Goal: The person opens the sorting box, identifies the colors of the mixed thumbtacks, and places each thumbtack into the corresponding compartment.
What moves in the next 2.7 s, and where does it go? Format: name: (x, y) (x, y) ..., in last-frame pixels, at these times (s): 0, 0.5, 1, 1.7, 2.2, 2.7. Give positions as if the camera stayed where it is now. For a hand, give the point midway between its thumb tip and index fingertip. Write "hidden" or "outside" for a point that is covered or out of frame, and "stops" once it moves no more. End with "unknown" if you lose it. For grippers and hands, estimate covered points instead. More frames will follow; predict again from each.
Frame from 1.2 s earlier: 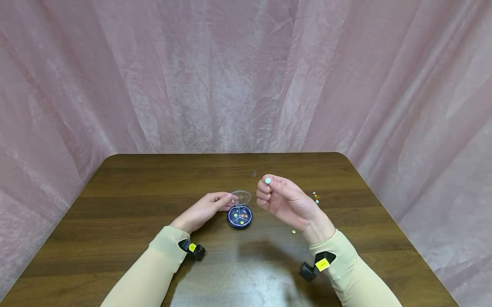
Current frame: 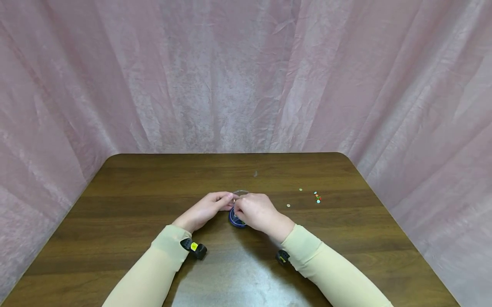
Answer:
pale green thumbtack: (288, 206) (288, 206) hidden hidden hidden (268, 190)
right hand: (236, 212) (241, 211) (279, 203) (291, 203) (286, 202) (266, 191)

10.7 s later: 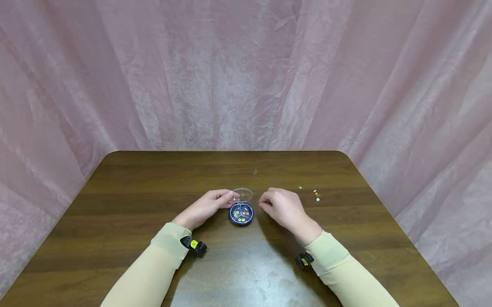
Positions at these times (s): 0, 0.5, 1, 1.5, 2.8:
bright green thumbtack: (301, 188) hidden hidden hidden (270, 179)
right hand: (260, 204) (299, 189) (301, 185) (301, 187) (269, 181)

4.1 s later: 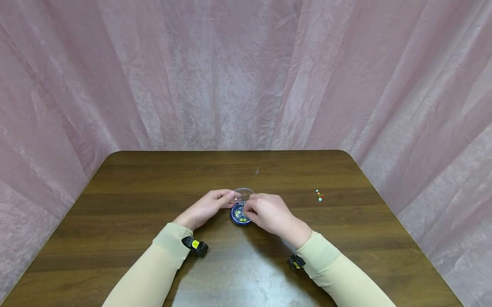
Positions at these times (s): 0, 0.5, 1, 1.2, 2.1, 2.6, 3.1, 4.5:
light blue thumbtack: (320, 200) (320, 200) (320, 200) (320, 200) (320, 200) hidden hidden (293, 203)
right hand: (244, 214) (245, 215) (266, 209) (290, 203) (319, 198) (317, 202) (314, 204) (293, 203)

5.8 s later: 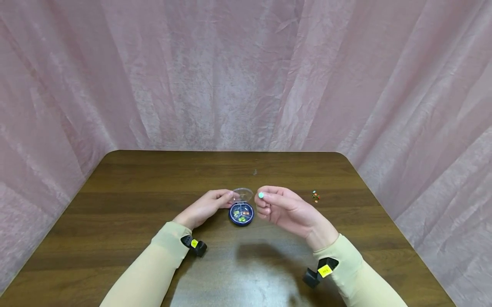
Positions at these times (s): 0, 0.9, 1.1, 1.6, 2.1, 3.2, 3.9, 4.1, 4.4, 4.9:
light blue thumbtack: (314, 192) (314, 192) (314, 192) (314, 192) hidden hidden hidden hidden hidden (292, 206)
right hand: (260, 200) (238, 207) (238, 208) (257, 203) (298, 196) (313, 194) (308, 193) (300, 195) (291, 202) (290, 205)

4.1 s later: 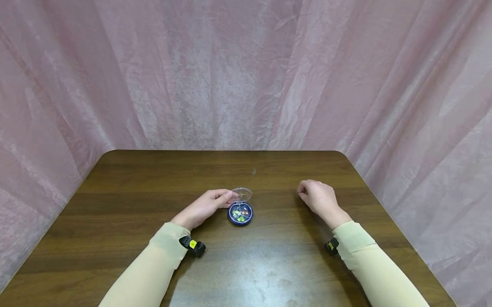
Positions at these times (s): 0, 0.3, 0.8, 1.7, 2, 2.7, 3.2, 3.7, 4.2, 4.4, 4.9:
light blue thumbtack: hidden hidden (291, 206) (276, 202) (264, 194) (261, 181) (259, 183) (239, 203) hidden hidden hidden
right hand: (299, 194) (290, 201) (289, 205) (277, 201) (263, 195) (257, 186) (255, 188) (239, 203) stops

